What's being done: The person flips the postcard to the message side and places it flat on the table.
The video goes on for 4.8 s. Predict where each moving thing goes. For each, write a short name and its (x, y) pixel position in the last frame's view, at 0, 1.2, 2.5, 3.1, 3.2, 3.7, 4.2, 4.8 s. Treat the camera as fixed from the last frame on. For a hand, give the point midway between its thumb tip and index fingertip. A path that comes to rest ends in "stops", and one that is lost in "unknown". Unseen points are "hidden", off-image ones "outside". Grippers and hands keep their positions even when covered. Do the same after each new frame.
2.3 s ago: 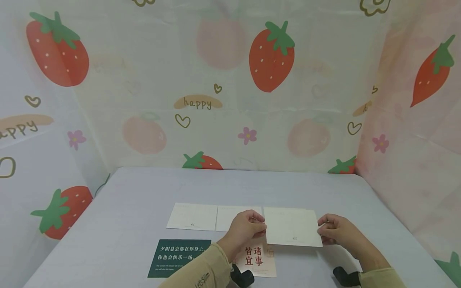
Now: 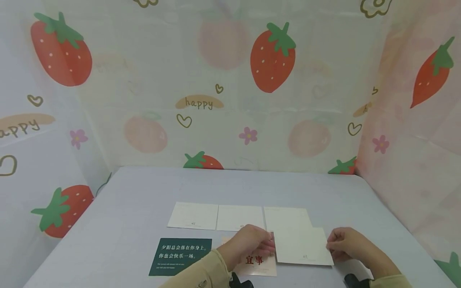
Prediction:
white postcard: (303, 246) (305, 254) (301, 255) stops
left hand: (267, 232) (270, 239) (260, 232) (246, 225) (244, 225) (231, 223) (222, 223) (219, 223)
right hand: (318, 238) (319, 244) (305, 226) (286, 219) (283, 219) (272, 222) (269, 225) (267, 227)

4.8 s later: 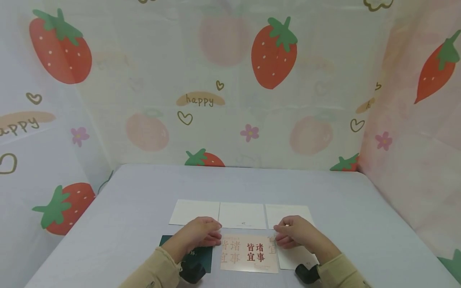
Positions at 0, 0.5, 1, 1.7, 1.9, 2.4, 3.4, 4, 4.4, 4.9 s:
pink postcard with red characters and white back: (249, 253) (249, 253) (249, 250) (249, 251) (248, 250) (245, 244) (248, 236) (250, 228) (251, 225) (251, 223)
right hand: (269, 224) (268, 225) (268, 225) (268, 226) (267, 225) (265, 225) (267, 224) (269, 219) (270, 217) (270, 215)

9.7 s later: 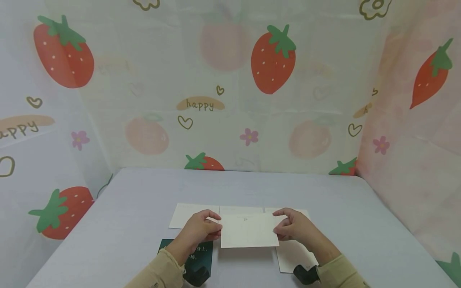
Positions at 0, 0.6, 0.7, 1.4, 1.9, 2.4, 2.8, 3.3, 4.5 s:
pink postcard with red characters and white back: (249, 230) (250, 232) (250, 234) (248, 240) (249, 246) (248, 251) stops
left hand: (220, 217) (222, 215) (222, 216) (221, 222) (221, 229) stops
right hand: (267, 217) (267, 217) (267, 218) (266, 222) (266, 228) (265, 231) stops

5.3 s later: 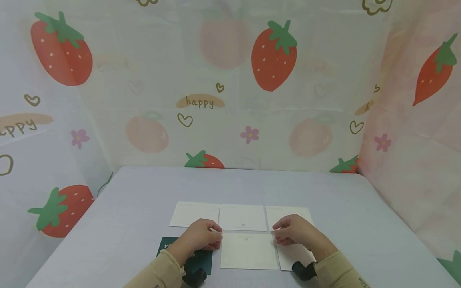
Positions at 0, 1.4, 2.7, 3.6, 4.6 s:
left hand: (221, 228) (197, 223) (164, 224) stops
right hand: (268, 225) (250, 220) (222, 229) (218, 232) (215, 234)

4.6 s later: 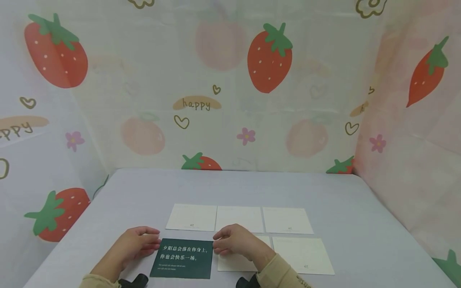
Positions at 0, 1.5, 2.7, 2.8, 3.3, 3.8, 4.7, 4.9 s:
dark green postcard with white text: (182, 258) (182, 255) (188, 241) (188, 241) (190, 237) (193, 233) stops
left hand: (162, 228) (164, 227) (166, 218) (166, 217) (167, 220) stops
right hand: (212, 236) (212, 234) (214, 230) (215, 230) (217, 227) (218, 223) stops

